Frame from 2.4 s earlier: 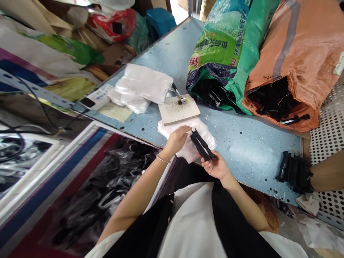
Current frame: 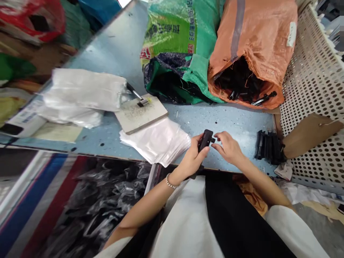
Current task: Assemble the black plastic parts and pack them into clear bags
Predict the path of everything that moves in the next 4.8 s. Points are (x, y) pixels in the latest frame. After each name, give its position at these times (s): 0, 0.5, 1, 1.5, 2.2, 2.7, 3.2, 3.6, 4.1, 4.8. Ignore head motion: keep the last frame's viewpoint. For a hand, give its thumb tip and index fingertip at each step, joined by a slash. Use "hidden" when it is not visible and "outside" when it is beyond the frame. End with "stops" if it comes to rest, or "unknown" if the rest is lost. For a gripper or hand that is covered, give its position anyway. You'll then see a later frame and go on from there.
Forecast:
black plastic part assembly: (205, 141) (203, 143) (207, 147) (217, 144) (232, 141) stops
black plastic part assembly: hidden hidden hidden (208, 133) (199, 136) (203, 149) (210, 147) (215, 147) (223, 145) (223, 145)
black plastic part assembly: hidden hidden hidden (226, 108) (226, 108) (221, 110) (209, 137) (197, 135) (199, 146) (207, 146)
left hand: (208, 147)/(203, 135) (206, 134)/(201, 130) (204, 141)/(204, 132) (211, 119)/(212, 119) (199, 125)/(196, 124) (202, 139)/(199, 129) (213, 143)/(210, 125) (201, 135)/(196, 121) (196, 144)/(194, 136) (219, 136)/(211, 120)
right hand: (211, 142)/(215, 145) (201, 169)/(207, 166) (234, 93)/(239, 92) (215, 143)/(214, 142) (199, 159)/(205, 161) (222, 115)/(220, 106) (214, 131)/(219, 131) (200, 156)/(204, 155) (234, 90)/(237, 92) (215, 138)/(215, 138)

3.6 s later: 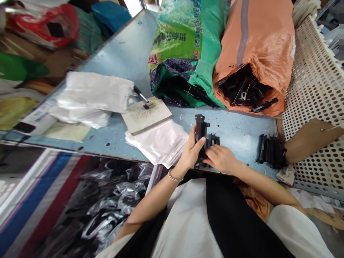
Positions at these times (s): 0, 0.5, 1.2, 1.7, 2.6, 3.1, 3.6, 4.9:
black plastic part assembly: (217, 149) (226, 147) stops
black plastic part assembly: (200, 138) (201, 148) (210, 148) (218, 147) stops
black plastic part assembly: hidden hidden (218, 133) (203, 141) (204, 149) hidden hidden (206, 146)
black plastic part assembly: hidden hidden hidden hidden hidden (217, 141) (211, 140) (193, 146)
left hand: (204, 137)/(199, 124) (199, 147)/(197, 139) (222, 139)/(214, 124) (203, 133)/(200, 127) (201, 142)/(197, 131) (217, 132)/(224, 128) (211, 143)/(204, 132) (192, 132)/(194, 133)
right hand: (203, 158)/(207, 157) (237, 95)/(239, 97) (218, 141)/(218, 141) (210, 130)/(211, 137) (235, 97)/(239, 97) (222, 150)/(217, 159) (215, 132)/(215, 146) (194, 172)/(200, 165)

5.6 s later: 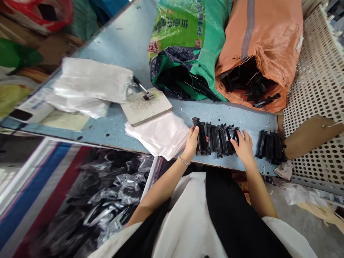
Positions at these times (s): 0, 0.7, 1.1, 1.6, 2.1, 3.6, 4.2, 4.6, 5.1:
black plastic part assembly: (236, 138) (190, 135) (178, 139) (162, 157) (97, 168) hidden hidden hidden hidden
black plastic part assembly: (211, 138) (211, 138) (211, 138) (211, 138) (211, 138) (211, 138) (211, 138) (214, 139) (168, 137)
black plastic part assembly: (200, 136) (205, 139) (205, 139) (205, 139) (207, 137) (178, 142) (123, 178) hidden hidden
clear plastic bag: hidden (165, 138) (162, 139) (163, 153) (97, 168) hidden hidden hidden hidden
clear plastic bag: hidden hidden hidden hidden hidden (162, 138) (130, 170) hidden hidden
left hand: (199, 127)/(200, 128) (166, 130)/(160, 133) (154, 133)/(163, 125) (151, 170)/(161, 163) (108, 174)/(111, 174) (163, 146)/(173, 134) (133, 183)/(138, 171) (162, 143)/(164, 140) (159, 129)/(159, 129)
right hand: (232, 140)/(236, 132) (196, 145)/(193, 147) (185, 141)/(174, 149) (167, 187)/(164, 174) (209, 146)/(214, 137) (189, 141)/(180, 146) (186, 168)/(180, 160) (215, 150)/(222, 137) (190, 142)/(182, 148)

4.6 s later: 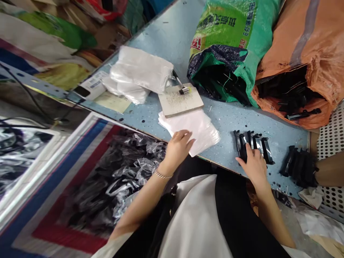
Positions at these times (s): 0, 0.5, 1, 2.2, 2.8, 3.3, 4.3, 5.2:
black plastic part assembly: (258, 145) (258, 145) (258, 145) (254, 145) (211, 147) (205, 137) (178, 154) hidden
black plastic part assembly: (243, 145) (213, 138) (204, 135) hidden hidden hidden hidden hidden
clear plastic bag: hidden hidden hidden hidden (195, 135) (192, 136) (172, 149) hidden
left hand: (191, 139)/(192, 136) (189, 125)/(189, 124) (185, 126)/(192, 118) (194, 138)/(194, 136) (190, 131)/(196, 129) (182, 132)/(190, 120) (178, 174)/(189, 166) (189, 142)/(189, 140)
right hand: (238, 157)/(247, 144) (222, 145)/(211, 149) (214, 138)/(198, 144) (244, 155)/(252, 143) (221, 157)/(211, 156) (213, 142)/(207, 144) (184, 170)/(177, 172) (256, 151)/(270, 147)

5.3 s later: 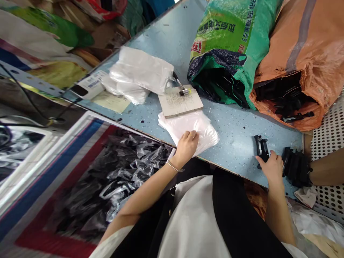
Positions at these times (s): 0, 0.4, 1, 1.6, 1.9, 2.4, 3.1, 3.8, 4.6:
black plastic part assembly: (262, 149) (225, 149) (200, 142) (125, 155) hidden hidden hidden hidden hidden
clear plastic bag: (195, 133) (193, 135) (200, 141) (125, 155) hidden hidden hidden hidden hidden
black plastic part assembly: hidden hidden hidden hidden hidden hidden (267, 135) (249, 133) (258, 148)
left hand: (198, 139)/(199, 139) (192, 132)/(192, 131) (207, 166)/(215, 153) (144, 161)/(145, 157) (162, 157)/(162, 161) (237, 144)/(238, 145) (259, 132)/(254, 130) (243, 119)/(236, 126) (254, 128)/(251, 123)
right hand: (258, 155)/(271, 152) (231, 153)/(224, 156) (204, 157)/(202, 153) (207, 158)/(203, 156) (229, 141)/(226, 139) (269, 90)/(268, 92) (265, 140)/(260, 139) (231, 156)/(235, 157) (254, 127)/(250, 124)

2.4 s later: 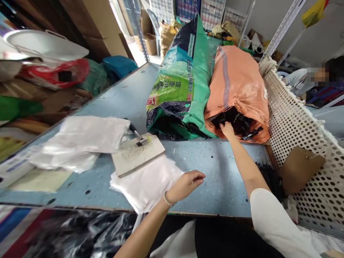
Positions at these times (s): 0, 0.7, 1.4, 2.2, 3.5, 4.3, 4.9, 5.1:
black plastic part assembly: hidden (214, 171) (198, 175) (207, 190) stops
black plastic part assembly: hidden hidden hidden (207, 161) (189, 175) (188, 183) (184, 188) (179, 194)
left hand: (202, 181)/(205, 181) (212, 166)/(213, 161) (197, 157)/(198, 162) (208, 162)/(209, 155) (195, 166)/(196, 162) (194, 173)/(189, 166) (191, 169)/(194, 172) (190, 171)/(192, 171)
right hand: (220, 120)/(221, 121) (224, 169)/(222, 167) (200, 198)/(207, 196) (211, 159)/(208, 157) (198, 189)/(201, 195) (197, 187)/(200, 201) (192, 203)/(198, 202) (192, 196)/(198, 209)

